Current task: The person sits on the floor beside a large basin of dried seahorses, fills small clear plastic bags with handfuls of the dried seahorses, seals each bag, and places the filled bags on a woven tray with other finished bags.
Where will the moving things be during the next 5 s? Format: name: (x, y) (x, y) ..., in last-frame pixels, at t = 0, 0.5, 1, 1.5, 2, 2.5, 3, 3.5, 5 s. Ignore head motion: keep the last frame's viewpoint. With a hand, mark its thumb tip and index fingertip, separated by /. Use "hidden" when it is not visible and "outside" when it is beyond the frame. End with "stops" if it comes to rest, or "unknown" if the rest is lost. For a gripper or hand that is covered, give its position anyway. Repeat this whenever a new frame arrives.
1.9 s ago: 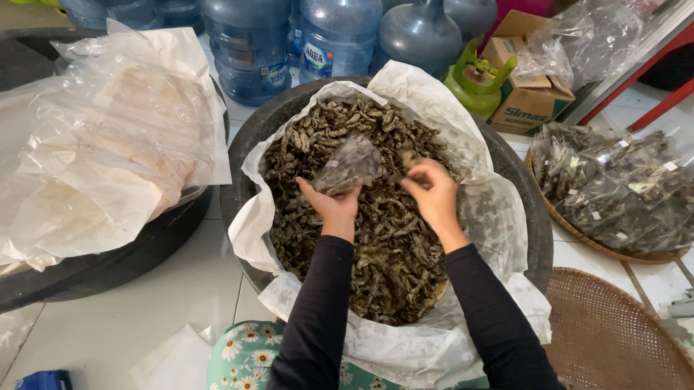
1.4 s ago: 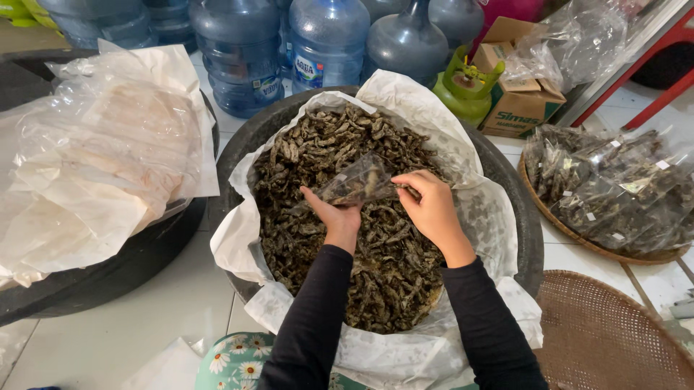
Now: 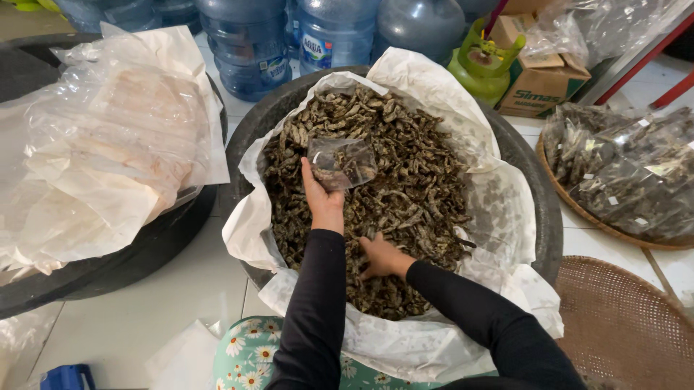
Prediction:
small clear plastic bag of dried seahorses: (343, 163) (342, 161) (364, 175) (382, 184) (384, 178) (331, 156) (330, 152) (363, 164) (351, 160)
handful of dried seahorses: hidden (382, 199) (423, 200) (424, 168) hidden hidden hidden hidden hidden
left hand: (299, 155)/(313, 146) (301, 157)/(313, 150) (331, 155)/(339, 154) (359, 168)/(367, 168) (356, 171)/(367, 170) (301, 169)/(312, 157) (295, 161)/(308, 145) (334, 164)/(348, 156) (321, 160)/(335, 152)
right hand: (364, 277)/(365, 246) (373, 208)/(374, 204) (421, 217)/(424, 210) (414, 177)/(415, 157) (411, 172)/(403, 159) (377, 254)/(357, 222) (365, 268)/(348, 257) (405, 172)/(413, 169) (421, 236)/(410, 226)

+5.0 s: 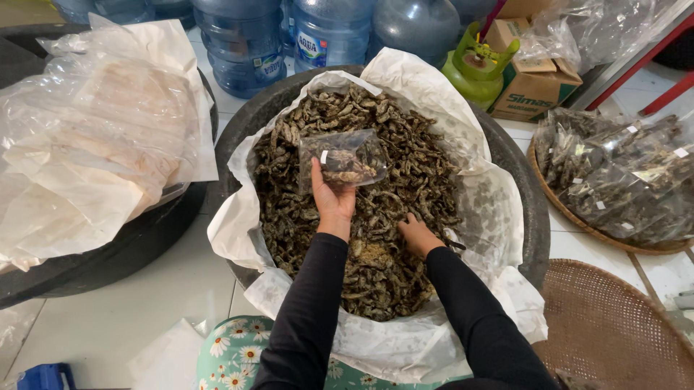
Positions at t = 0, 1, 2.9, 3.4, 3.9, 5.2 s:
small clear plastic bag of dried seahorses: (343, 160) (350, 166) outside outside hidden hidden
small clear plastic bag: hidden hidden hidden hidden outside (405, 144)
right hand: (411, 237)/(400, 227) (405, 169)/(412, 169) outside outside (589, 262)/(607, 252) (394, 183)/(389, 150)

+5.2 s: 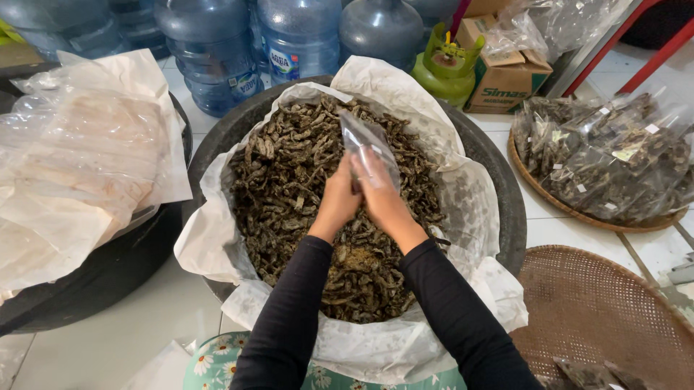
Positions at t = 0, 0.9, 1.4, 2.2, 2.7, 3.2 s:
small clear plastic bag: (369, 146) (311, 183) (334, 180) (341, 182) (341, 178) (351, 176)
handful of dried seahorses: hidden hidden hidden (403, 220) (400, 184) (406, 137)
left hand: (357, 186)/(350, 150) (280, 151)/(258, 157) (281, 163)/(295, 177) (293, 160)/(301, 176) (284, 168)/(307, 182) (291, 182)/(327, 185)
right hand: (363, 186)/(352, 154) (351, 193)/(344, 189) (376, 231)/(418, 200) (384, 238)/(409, 206) (384, 195)/(405, 172) (383, 141)/(401, 134)

